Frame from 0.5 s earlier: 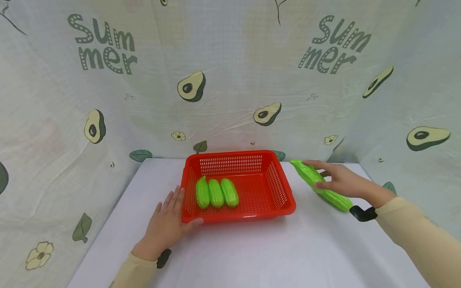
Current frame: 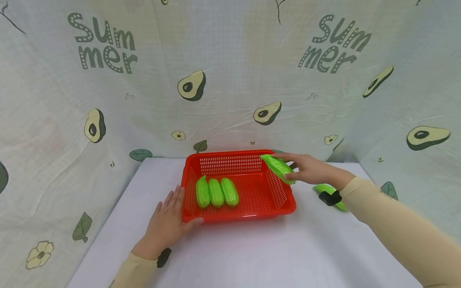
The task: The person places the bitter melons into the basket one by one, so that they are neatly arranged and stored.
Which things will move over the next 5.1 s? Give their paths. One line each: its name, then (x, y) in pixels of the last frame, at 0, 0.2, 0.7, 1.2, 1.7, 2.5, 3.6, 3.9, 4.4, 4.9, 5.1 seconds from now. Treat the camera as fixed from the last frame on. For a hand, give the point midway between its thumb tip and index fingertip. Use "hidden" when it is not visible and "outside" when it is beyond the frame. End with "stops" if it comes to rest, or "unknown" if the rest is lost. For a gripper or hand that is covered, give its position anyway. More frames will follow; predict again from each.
green bitter melon: (279, 169) (265, 171) (248, 179) (242, 187) (242, 188) (243, 192) stops
right hand: (279, 170) (265, 171) (245, 181) (240, 188) (240, 188) (241, 191) (262, 166) (296, 167) (333, 183) (335, 195) (333, 199)

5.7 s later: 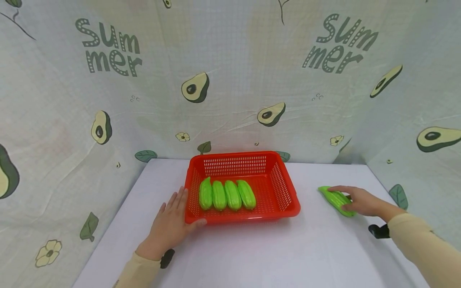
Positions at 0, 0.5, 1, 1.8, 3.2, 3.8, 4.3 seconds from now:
green bitter melon: (339, 201) (338, 201) (338, 201) (335, 182) (269, 177) (262, 185) (260, 190)
right hand: (339, 203) (338, 203) (338, 203) (335, 181) (267, 175) (260, 185) (258, 191)

